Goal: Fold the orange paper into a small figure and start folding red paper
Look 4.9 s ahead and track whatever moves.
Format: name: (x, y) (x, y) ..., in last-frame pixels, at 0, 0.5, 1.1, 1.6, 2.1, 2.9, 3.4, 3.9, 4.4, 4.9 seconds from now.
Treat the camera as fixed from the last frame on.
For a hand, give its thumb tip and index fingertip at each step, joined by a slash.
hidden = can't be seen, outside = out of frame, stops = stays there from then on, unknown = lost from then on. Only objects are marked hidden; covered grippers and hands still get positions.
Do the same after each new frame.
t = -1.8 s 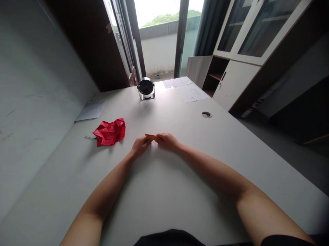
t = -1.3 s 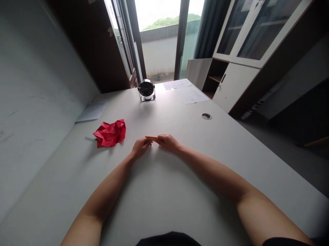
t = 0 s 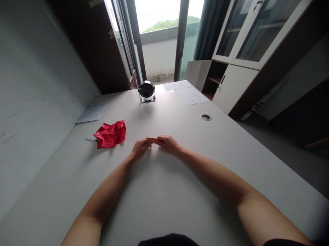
left hand: (151, 141)/(152, 146) (151, 142)/(152, 143) (150, 140)/(151, 146) (146, 137)/(148, 141) (140, 134)/(143, 140) (140, 134)/(141, 137) stops

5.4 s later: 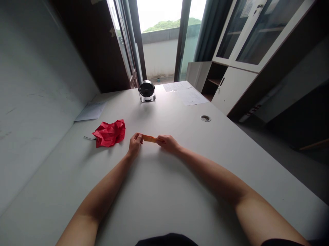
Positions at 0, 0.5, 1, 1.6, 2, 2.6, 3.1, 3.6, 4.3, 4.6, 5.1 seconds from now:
left hand: (142, 134)/(143, 138) (143, 135)/(144, 138) (146, 137)/(148, 140) (147, 138)/(148, 140) stops

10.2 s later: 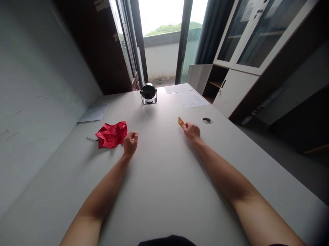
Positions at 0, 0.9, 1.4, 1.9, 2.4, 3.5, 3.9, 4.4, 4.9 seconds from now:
folded orange paper: (181, 123) (192, 120) stops
left hand: (136, 134)/(137, 136) (119, 137)/(118, 136) (124, 134)/(124, 133) (125, 133)/(123, 132) (129, 136)/(123, 132) (131, 135)/(123, 132) (130, 135)/(123, 133) (129, 136)/(128, 136) (132, 135)/(128, 137)
right hand: (184, 126)/(184, 128) (192, 122)/(192, 122) (181, 126)/(180, 127) (180, 127)/(179, 128) (180, 127)/(179, 128) (177, 129)/(176, 131) stops

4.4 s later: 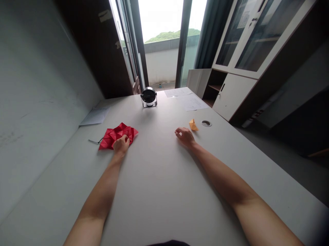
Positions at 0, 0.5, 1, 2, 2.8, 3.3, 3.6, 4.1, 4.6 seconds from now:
red paper sheet: (121, 135) (121, 136) (118, 133) (131, 134) (155, 142) (154, 146) (154, 146) (158, 148) (156, 149)
pile of creased red paper: (116, 137) (114, 139) (109, 139) stops
left hand: (130, 139)/(128, 139) (132, 138)/(128, 140) (126, 131)/(126, 133) (137, 137)/(138, 135) (154, 151)/(151, 139) (149, 146)/(148, 140) (150, 146)/(148, 137) (152, 147)/(150, 138) (154, 148)/(155, 140)
right hand: (176, 132)/(176, 134) (176, 133)/(176, 134) (176, 133)/(176, 134) (176, 132)/(176, 134) (161, 143)/(159, 142) (160, 147)/(159, 143) (158, 150)/(156, 140) (161, 145)/(157, 139) (161, 145)/(157, 139)

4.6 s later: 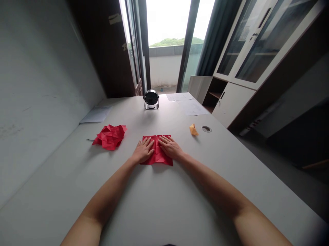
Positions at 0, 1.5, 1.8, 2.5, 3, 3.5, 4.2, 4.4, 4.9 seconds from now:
red paper sheet: (156, 150) (158, 146) (159, 142) (158, 144) stops
left hand: (154, 150)/(155, 141) (145, 141)/(145, 141) (147, 143)/(148, 138) (151, 149)/(156, 144) (149, 147)/(149, 148) (152, 150)/(154, 143) (151, 148)/(154, 143) (152, 150)/(158, 148) (151, 148)/(154, 146)
right hand: (161, 147)/(158, 141) (168, 138)/(169, 142) (169, 138)/(169, 139) (163, 146)/(160, 141) (161, 150)/(155, 146) (162, 147)/(158, 143) (164, 144)/(162, 139) (165, 144)/(162, 139) (162, 147)/(157, 144)

